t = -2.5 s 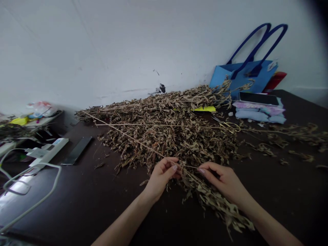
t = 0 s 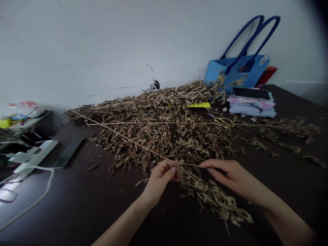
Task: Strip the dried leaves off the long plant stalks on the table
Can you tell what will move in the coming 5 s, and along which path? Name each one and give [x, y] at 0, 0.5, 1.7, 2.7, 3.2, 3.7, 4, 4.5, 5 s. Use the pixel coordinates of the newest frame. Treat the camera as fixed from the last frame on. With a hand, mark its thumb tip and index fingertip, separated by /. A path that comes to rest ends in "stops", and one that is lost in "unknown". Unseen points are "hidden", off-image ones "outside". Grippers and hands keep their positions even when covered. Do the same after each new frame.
left hand: [178, 168]/[180, 166] [179, 169]/[181, 169] [176, 166]/[177, 166] [176, 167]/[177, 165] [177, 167]/[177, 165] [180, 170]/[180, 169] [179, 168]/[179, 167] [185, 174]/[185, 174] [185, 175]/[185, 175]
right hand: [208, 171]/[199, 168] [208, 165]/[201, 164] [208, 166]/[200, 163] [214, 164]/[199, 163] [209, 168]/[197, 165] [209, 165]/[208, 174] [210, 163]/[198, 157] [200, 175]/[189, 166] [200, 169]/[195, 168]

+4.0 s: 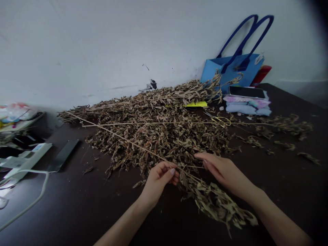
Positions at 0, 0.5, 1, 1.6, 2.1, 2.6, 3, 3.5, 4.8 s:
left hand: [176, 169]/[176, 168] [182, 175]/[182, 175] [182, 176]/[183, 176] [180, 173]/[180, 173] [179, 173]/[180, 172] [179, 170]/[180, 173] [179, 170]/[180, 177] [176, 167]/[177, 175] [174, 167]/[176, 172]
right hand: [207, 163]/[196, 158] [198, 176]/[186, 166] [197, 169]/[193, 169] [211, 155]/[208, 150] [200, 171]/[193, 171] [199, 170]/[193, 169] [200, 175]/[191, 172] [207, 169]/[197, 164] [225, 147]/[225, 154]

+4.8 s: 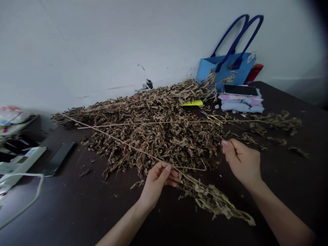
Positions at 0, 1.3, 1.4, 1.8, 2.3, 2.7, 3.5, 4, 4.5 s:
left hand: [171, 166]/[173, 171] [174, 170]/[174, 167] [174, 170]/[174, 167] [173, 169]/[173, 166] [171, 169]/[173, 168] [174, 169]/[174, 166] [178, 179]/[178, 174] [181, 182]/[179, 175] [171, 168]/[173, 166]
right hand: [219, 144]/[220, 151] [195, 168]/[190, 169] [195, 168]/[190, 169] [195, 169]/[189, 170] [194, 169]/[188, 171] [196, 165]/[189, 165] [198, 162]/[191, 161] [198, 161]/[192, 160] [193, 167]/[188, 168]

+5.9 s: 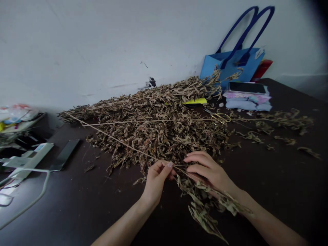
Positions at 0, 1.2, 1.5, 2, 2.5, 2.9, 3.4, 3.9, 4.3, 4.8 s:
long dried plant stalk with leafy tip: [155, 159] [156, 158] [156, 158] [156, 157] [156, 157] [156, 158] [154, 157] [154, 156] [142, 153] [141, 152]
left hand: [172, 163]/[173, 168] [174, 164]/[174, 169] [174, 164]/[174, 170] [172, 163]/[173, 169] [172, 162]/[172, 168] [174, 163]/[174, 169] [170, 161]/[171, 166] [170, 161]/[170, 166] [169, 160]/[169, 165] [165, 157]/[165, 162]
right hand: [191, 174]/[188, 174] [199, 177]/[189, 178] [199, 174]/[194, 181] [208, 162]/[201, 158] [199, 176]/[190, 175] [201, 176]/[189, 174] [199, 171]/[187, 166] [198, 172]/[190, 175] [198, 169]/[187, 166] [201, 169]/[200, 175]

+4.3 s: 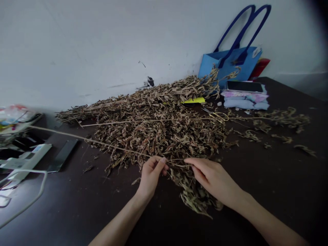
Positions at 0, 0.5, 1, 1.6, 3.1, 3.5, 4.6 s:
left hand: [167, 159]/[167, 165] [163, 156]/[163, 161] [165, 158]/[165, 162] [163, 157]/[164, 162] [163, 157]/[163, 162] [162, 156]/[162, 161] [159, 154]/[159, 158]
right hand: [195, 167]/[185, 164] [198, 168]/[197, 173] [192, 171]/[187, 168] [191, 171]/[186, 167] [195, 166]/[195, 171] [198, 170]/[196, 175] [203, 167]/[196, 162]

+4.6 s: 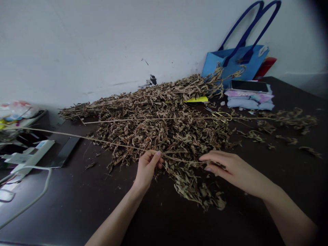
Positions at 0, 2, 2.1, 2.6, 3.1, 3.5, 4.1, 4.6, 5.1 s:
long dried plant stalk with leafy tip: [137, 148] [149, 151] [149, 151] [149, 152] [147, 152] [144, 154] stops
smartphone: [250, 86] hidden hidden hidden [261, 80] [180, 132] [164, 148] stops
left hand: [161, 152]/[161, 157] [166, 159]/[168, 157] [167, 160]/[168, 156] [164, 158]/[169, 154] [165, 160]/[168, 153] [168, 162]/[170, 147] [160, 153]/[161, 143] stops

